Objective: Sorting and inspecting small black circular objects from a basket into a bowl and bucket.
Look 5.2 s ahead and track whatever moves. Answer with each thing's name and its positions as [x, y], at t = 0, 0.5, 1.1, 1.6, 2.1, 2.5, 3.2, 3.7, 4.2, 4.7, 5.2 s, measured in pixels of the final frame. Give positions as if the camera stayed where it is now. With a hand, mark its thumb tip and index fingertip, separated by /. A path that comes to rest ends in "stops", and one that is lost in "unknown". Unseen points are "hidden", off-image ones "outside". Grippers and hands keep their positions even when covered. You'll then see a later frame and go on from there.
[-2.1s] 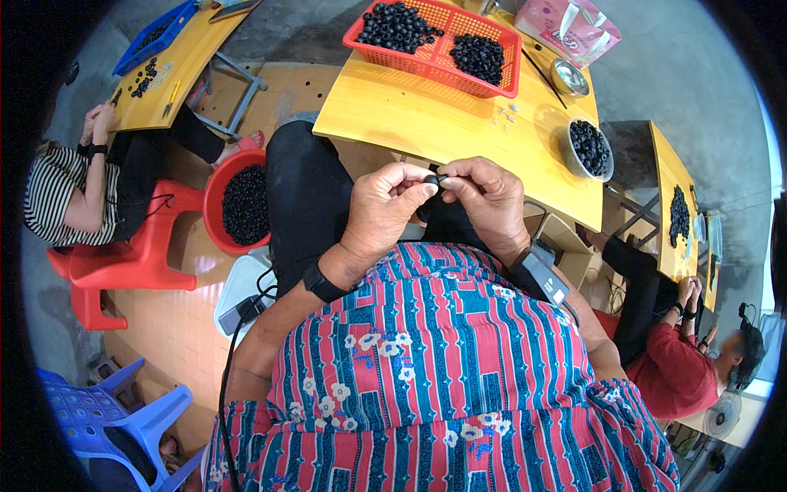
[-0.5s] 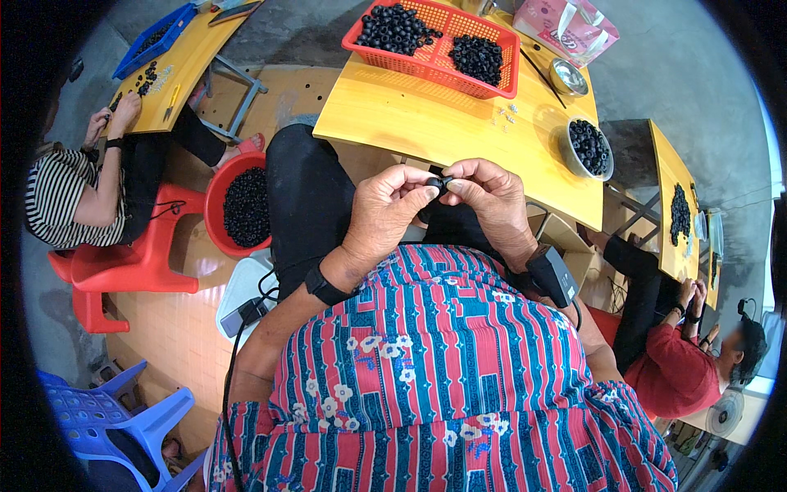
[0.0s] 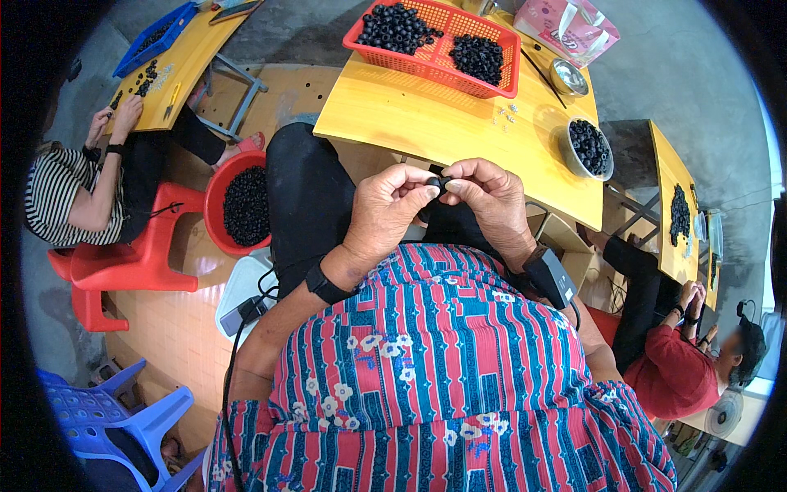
left hand: [432, 190]/[434, 181] [432, 188]/[433, 181] [431, 187]/[432, 180] [429, 187]/[431, 179] [429, 188]/[434, 180] [432, 191]/[436, 180] [433, 194]/[437, 176] [429, 195]/[434, 178] [428, 194]/[433, 178] [438, 199]/[439, 168] [447, 210]/[446, 171]
right hand: [452, 183]/[446, 176] [449, 183]/[442, 177] [449, 181]/[443, 177] [451, 180]/[443, 176] [450, 184]/[443, 180] [453, 182]/[444, 179] [457, 179]/[441, 195] [456, 177]/[438, 189] [449, 179]/[436, 194] [444, 190]/[430, 193] [442, 206]/[437, 195]

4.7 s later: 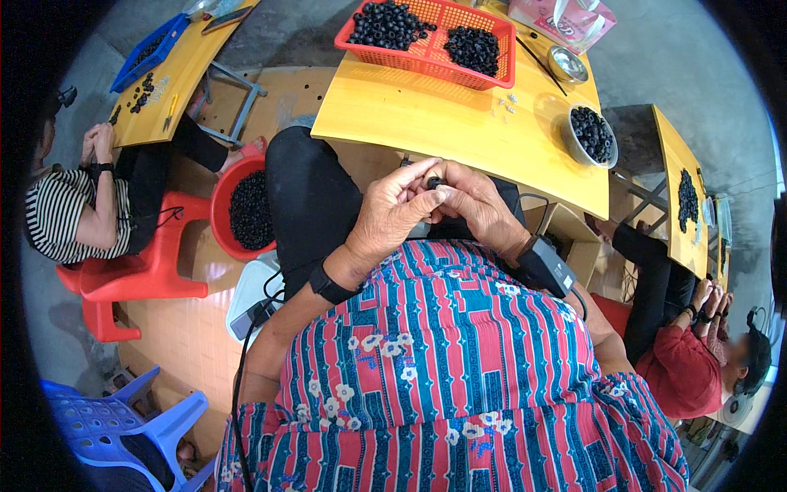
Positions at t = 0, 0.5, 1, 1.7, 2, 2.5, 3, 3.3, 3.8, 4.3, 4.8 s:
left hand: [437, 195]/[437, 163] [447, 206]/[444, 167] [446, 200]/[445, 168] [445, 198]/[447, 167] [443, 196]/[444, 166] [430, 191]/[438, 173] [431, 189]/[435, 173] [430, 189]/[434, 174] [432, 189]/[435, 181] stops
right hand: [443, 186]/[429, 190] [440, 202]/[436, 191] [443, 195]/[432, 188] [442, 195]/[433, 185] [441, 193]/[433, 186] [458, 172]/[432, 184] [453, 170]/[433, 184] [450, 173]/[434, 181] [448, 176]/[436, 171] [450, 179]/[440, 174] [450, 179]/[444, 174]

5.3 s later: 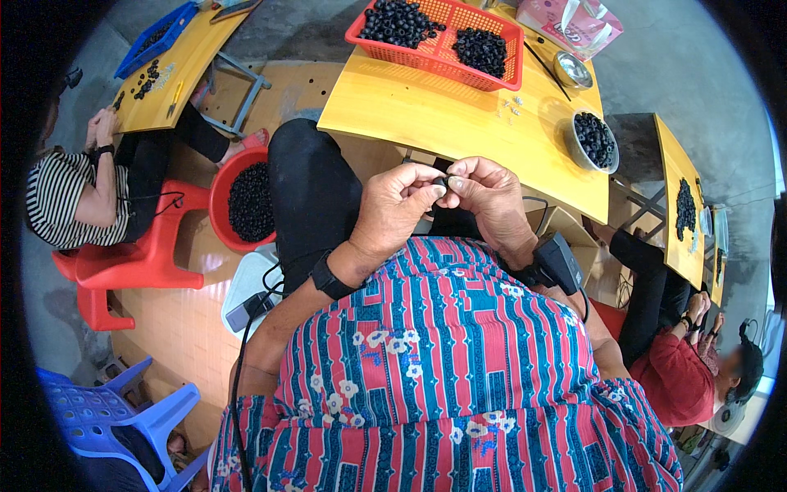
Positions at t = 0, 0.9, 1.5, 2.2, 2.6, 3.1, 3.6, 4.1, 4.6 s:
right hand: [453, 179]/[450, 174] [454, 175]/[450, 172] [452, 179]/[450, 175] [456, 177]/[446, 173] [458, 180]/[448, 174] [455, 179]/[445, 172] [457, 177]/[435, 186] [446, 190]/[430, 191] [442, 195]/[429, 194]

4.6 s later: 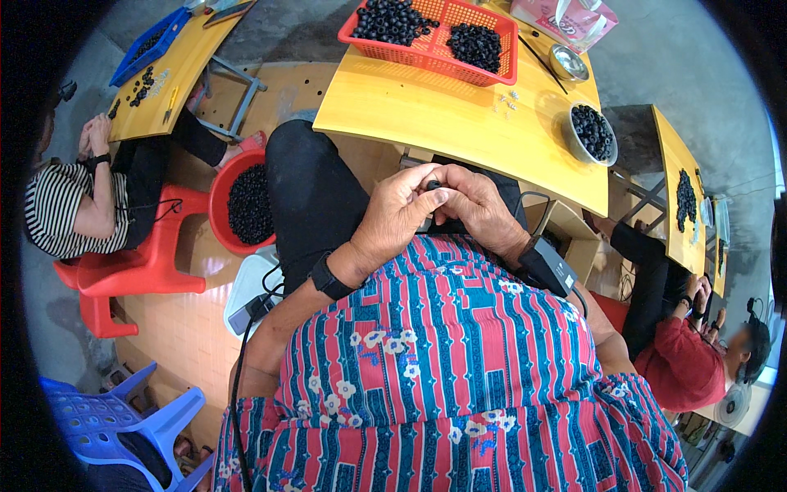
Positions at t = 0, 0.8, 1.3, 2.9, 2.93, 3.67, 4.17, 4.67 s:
left hand: [446, 191]/[450, 170] [444, 192]/[449, 173] [435, 188]/[442, 173] [441, 199]/[446, 190] [441, 198]/[447, 189] [433, 191]/[438, 179] [431, 192]/[437, 178] [440, 190]/[444, 170]
right hand: [438, 192]/[425, 190] [443, 194]/[432, 194] [459, 172]/[441, 182] [439, 200]/[427, 203] [440, 199]/[427, 202] [457, 176]/[442, 190] [452, 177]/[442, 192] [441, 193]/[425, 195]

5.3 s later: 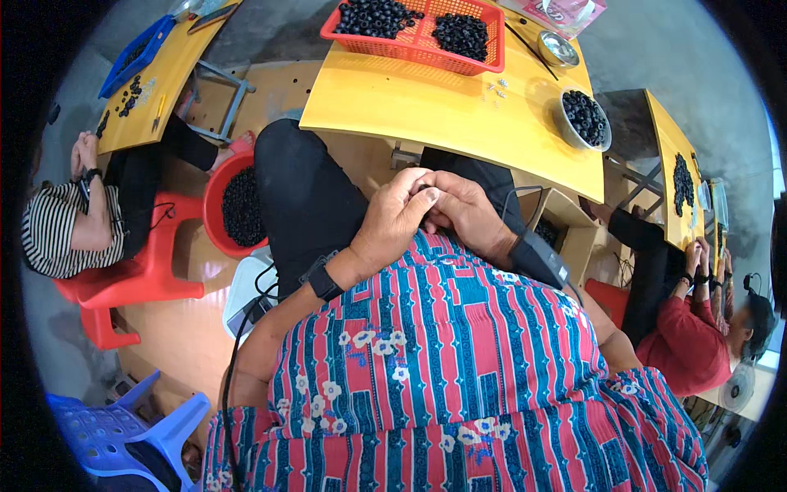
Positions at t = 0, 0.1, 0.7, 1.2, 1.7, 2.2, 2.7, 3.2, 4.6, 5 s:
left hand: [433, 188]/[439, 176] [432, 181]/[438, 168] [430, 182]/[428, 171] [433, 186]/[430, 174] [431, 187]/[428, 173] [428, 185]/[425, 178] [429, 183]/[428, 176] [433, 183]/[433, 175] [435, 184]/[437, 165] [438, 182]/[440, 159]
right hand: [430, 189]/[415, 189] [442, 167]/[425, 178] [443, 165]/[432, 168] [446, 169]/[433, 166] [447, 172]/[434, 166] [440, 177]/[431, 169] [445, 170]/[431, 167] [445, 169]/[435, 170] [435, 180]/[425, 186] [436, 179]/[426, 181]

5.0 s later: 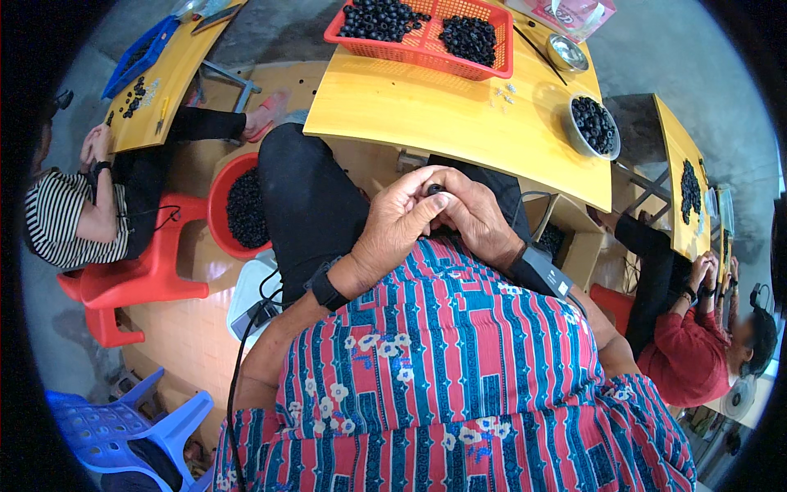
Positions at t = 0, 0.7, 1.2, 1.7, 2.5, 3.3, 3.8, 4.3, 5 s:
small black round piece: [437, 189] [438, 195] [535, 130] [612, 132] hidden hidden hidden hidden hidden
small black round piece: hidden hidden hidden hidden hidden hidden hidden [450, 65] [445, 145]
left hand: [443, 197]/[446, 172] [445, 201]/[448, 176] [438, 212]/[450, 186] [437, 220]/[452, 202] [427, 198]/[442, 176] [430, 202]/[444, 181] [431, 209]/[444, 188] [422, 175]/[430, 149] [443, 154]/[448, 137]
right hand: [442, 194]/[432, 195] [441, 198]/[432, 197] [532, 139]/[527, 132] [607, 131]/[614, 134] [496, 49]/[493, 42] [414, 70]/[403, 66] [426, 63]/[418, 53] [465, 57]/[439, 44] [462, 136]/[440, 125]

